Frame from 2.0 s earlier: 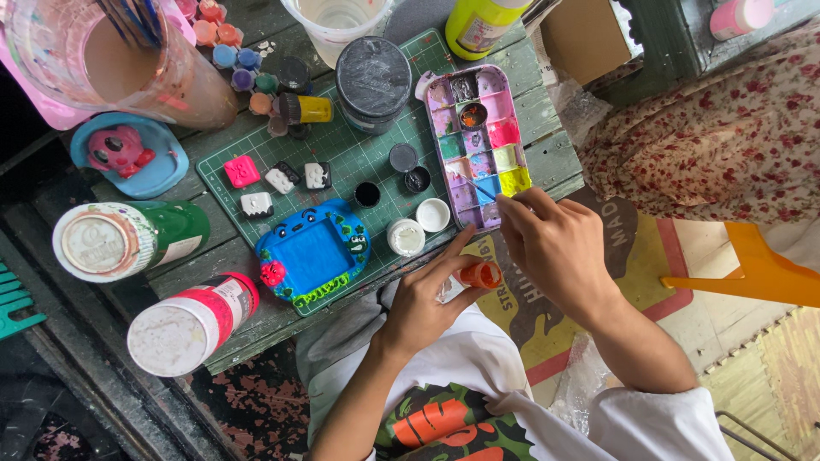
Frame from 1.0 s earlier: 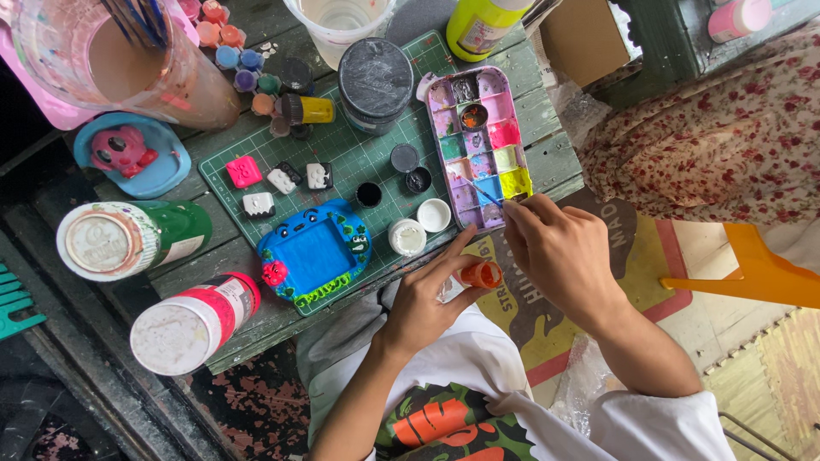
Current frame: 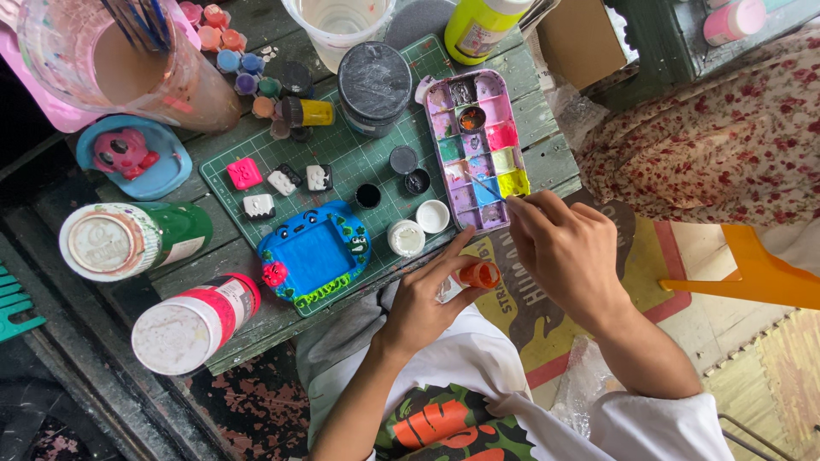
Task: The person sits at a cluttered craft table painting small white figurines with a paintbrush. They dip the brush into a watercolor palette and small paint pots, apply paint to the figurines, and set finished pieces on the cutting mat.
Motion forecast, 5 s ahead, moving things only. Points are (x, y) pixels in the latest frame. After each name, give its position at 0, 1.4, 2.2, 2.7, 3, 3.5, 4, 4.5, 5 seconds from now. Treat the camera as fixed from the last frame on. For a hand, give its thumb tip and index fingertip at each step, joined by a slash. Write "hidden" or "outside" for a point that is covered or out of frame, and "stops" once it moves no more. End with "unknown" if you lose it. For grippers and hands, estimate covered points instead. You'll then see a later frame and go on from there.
thin blue paintbrush: (501, 199) (501, 190) (545, 214) (523, 235) (509, 244) (506, 262) (471, 278) (461, 273) (465, 274)
small orange paint pot: (479, 274) (477, 271) (471, 281) (458, 301) (431, 308) (426, 309) stops
left hand: (485, 291)/(476, 262) (481, 288)/(473, 256) (474, 292)/(469, 259) (458, 313)/(451, 281) (434, 308)/(418, 284) (431, 309)/(414, 283) stops
right hand: (513, 218)/(510, 204) (512, 203)/(503, 189) (553, 225)/(550, 206) (536, 246)/(533, 230) (545, 298)/(522, 251) (542, 277)/(518, 260) (471, 284)/(464, 269) (457, 271)/(449, 266) (466, 269)/(456, 262)

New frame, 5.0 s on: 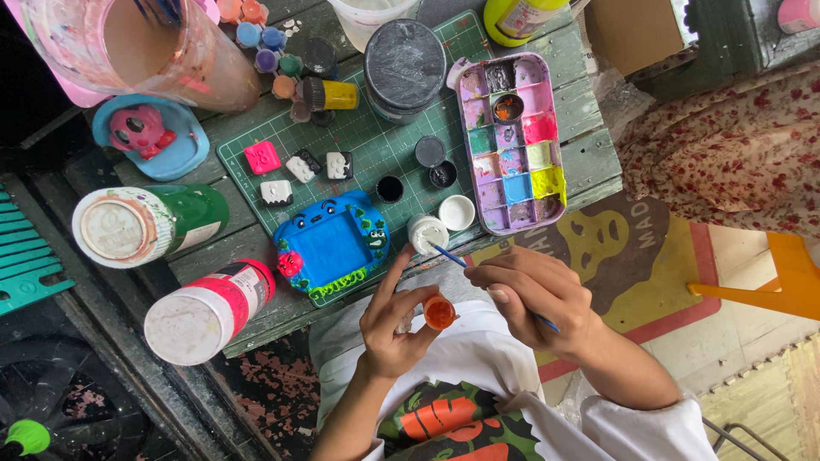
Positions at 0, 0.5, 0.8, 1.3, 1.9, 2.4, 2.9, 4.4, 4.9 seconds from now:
thin blue paintbrush: (491, 283) (502, 287) (578, 264) (572, 162) (576, 157) (581, 155) (576, 149) (582, 160) (578, 164)
small orange paint pot: (438, 312) (438, 314) (437, 324) (500, 316) (524, 288) (524, 287) (524, 285) stops
left hand: (448, 312)/(431, 285) (448, 314)/(431, 287) (446, 318)/(426, 294) (494, 325)/(493, 294) (518, 305)/(518, 270) (517, 303)/(519, 269) (520, 300)/(519, 266) stops
right hand: (493, 278)/(482, 269) (516, 285)/(505, 277) (635, 254)/(576, 256) (601, 127)/(570, 159) (599, 124)/(573, 154) (610, 121)/(584, 152) (599, 118)/(578, 146) (587, 150)/(579, 147) (583, 156)/(578, 149)

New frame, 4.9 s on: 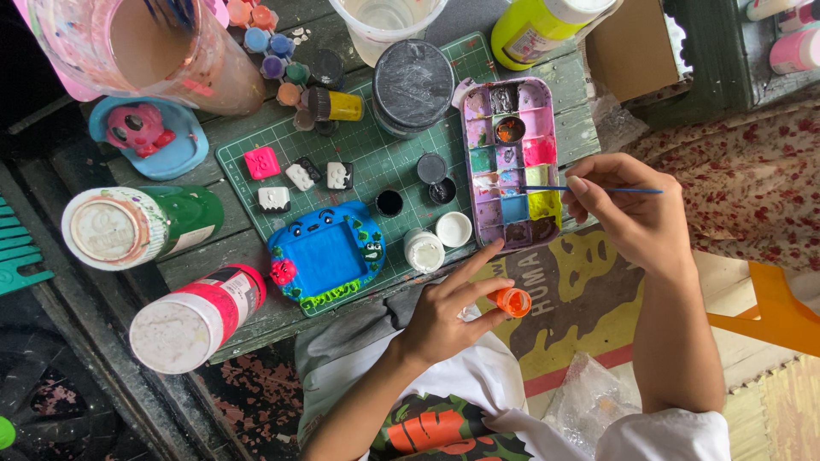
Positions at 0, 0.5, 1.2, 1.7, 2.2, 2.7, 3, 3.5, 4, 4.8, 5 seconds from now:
thin blue paintbrush: (574, 190) (579, 191) (579, 190) (584, 191) (582, 190) (583, 191) (595, 193) (550, 294) (440, 310) (398, 311) (393, 307)
small orange paint pot: (512, 301) (512, 301) (513, 300) (512, 299) (512, 299) (512, 299) (512, 300) (444, 331) (390, 322) (373, 353) (377, 355)
left hand: (507, 315)/(508, 283) (508, 316)/(508, 283) (506, 315)/(509, 282) (507, 316)/(507, 282) (507, 314)/(508, 282) (506, 314)/(509, 282) (506, 314)/(509, 282) (454, 340)/(448, 309) (406, 340)/(405, 307) (409, 330)/(389, 331) (408, 333)/(392, 333)
right hand: (579, 183)/(574, 175) (587, 186)/(581, 174) (583, 190)/(583, 173) (591, 188)/(589, 171) (587, 181)/(584, 170) (588, 187)/(586, 172) (597, 186)/(595, 173) (557, 313)/(555, 300) (465, 336)/(455, 317) (422, 331)/(420, 322) (423, 333)/(423, 323)

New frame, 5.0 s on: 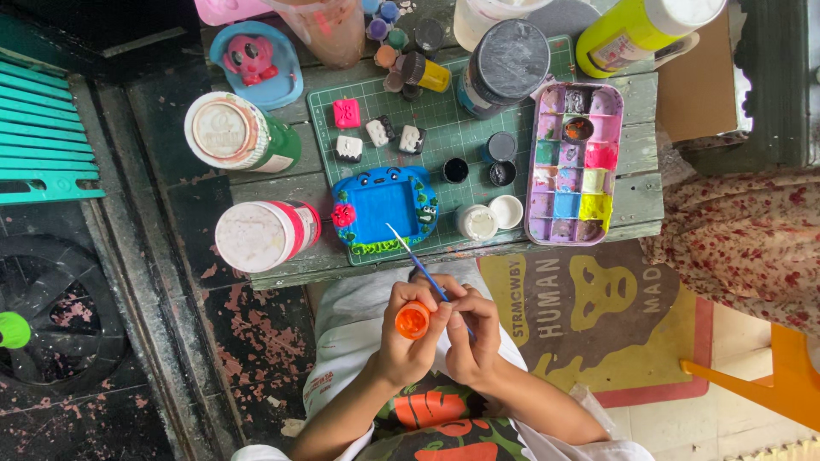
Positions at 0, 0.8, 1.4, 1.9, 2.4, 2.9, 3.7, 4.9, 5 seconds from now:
thin blue paintbrush: (432, 283) (409, 275) (410, 264) (409, 265) (385, 266) (397, 238) (426, 243) (414, 216) (413, 213)
small orange paint pot: (411, 321) (396, 319) (402, 307) (402, 309) (378, 311) (388, 276) (424, 284) (415, 259) (412, 255)
small black lid with orange-stained inside: (578, 128) (578, 128) (578, 128) (574, 124) (452, 354) (477, 308) (514, 241) (422, 262) (418, 256)
left hand: (444, 309)/(430, 304) (427, 300)/(411, 299) (428, 288)/(413, 288) (423, 292)/(409, 290) (400, 285)/(387, 290) (412, 263)/(400, 264) (440, 274)/(431, 270) (424, 268)/(421, 239) (418, 272)/(418, 236)
right hand: (452, 316)/(455, 305) (548, 276)/(572, 261) (555, 157)/(599, 123) (567, 144)/(603, 111) (502, 380)/(421, 292) outside (520, 263)/(513, 217) (492, 302)/(426, 250) (474, 295)/(419, 239)

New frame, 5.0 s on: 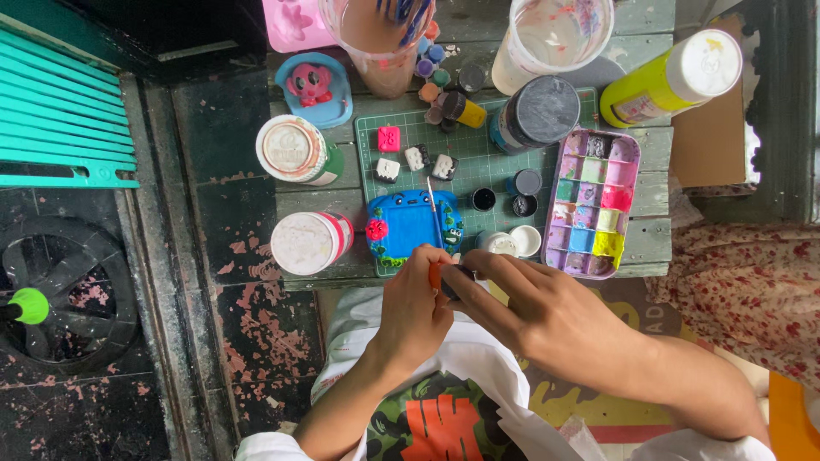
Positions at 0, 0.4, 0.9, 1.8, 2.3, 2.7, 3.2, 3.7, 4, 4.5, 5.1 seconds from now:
thin blue paintbrush: (441, 238) (442, 226) (445, 224) (443, 210) (445, 210) (444, 213) (440, 216) (446, 228) (447, 236) (450, 253) (450, 246)
small orange paint pot: (437, 277) (438, 264) (444, 261) (447, 255) (448, 260) (450, 259) (447, 260) (450, 273) (449, 284) (450, 296) (443, 289)
small black lid with orange-stained inside: (456, 282) (454, 262) (457, 260) (462, 260) (466, 265) (463, 265) (459, 269) (462, 287) (460, 298) (464, 306) (458, 296)
left hand: (439, 293)/(444, 260) (440, 278)/(443, 246) (447, 277)/(448, 248) (441, 267)/(440, 234) (443, 269)/(443, 240) (439, 266)/(443, 240) (439, 267)/(441, 242) (446, 278)/(445, 256) (440, 290)/(444, 268) (447, 300)/(448, 280) (440, 294)/(443, 273)
right hand: (496, 320)/(453, 265) (492, 290)/(466, 232) (447, 279)/(474, 244) (504, 293)/(469, 239) (516, 301)/(473, 242) (481, 290)/(473, 243) (474, 295)/(470, 247) (472, 314)/(471, 269) (473, 327)/(471, 280) (461, 337)/(473, 283) (462, 330)/(462, 277)

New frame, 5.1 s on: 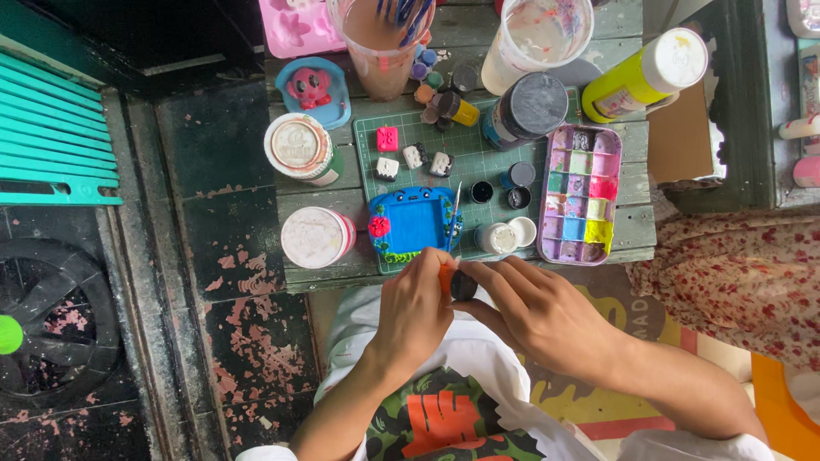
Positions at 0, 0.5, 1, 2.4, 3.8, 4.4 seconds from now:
thin blue paintbrush: (451, 238) (418, 232) (420, 249) (460, 226) stops
small orange paint pot: (448, 278) (476, 161) (471, 164) (483, 162) stops
small black lid with orange-stained inside: (463, 284) (493, 162) hidden (483, 159) stops
small white jar lid: (521, 232) (521, 232) (521, 232) (509, 246) (501, 249) (497, 246)
small white paint jar: (497, 238) (497, 238) (497, 238) (486, 246) (481, 254) (479, 250)
left hand: (444, 285)/(446, 263) (429, 253)/(421, 223) (425, 276)/(432, 274) (495, 266)/(483, 229) stops
right hand: (470, 314)/(469, 262) (489, 190)/(502, 152) (477, 172)/(490, 138) (515, 270)/(508, 222) (498, 277)/(503, 236) (500, 274)/(507, 227)

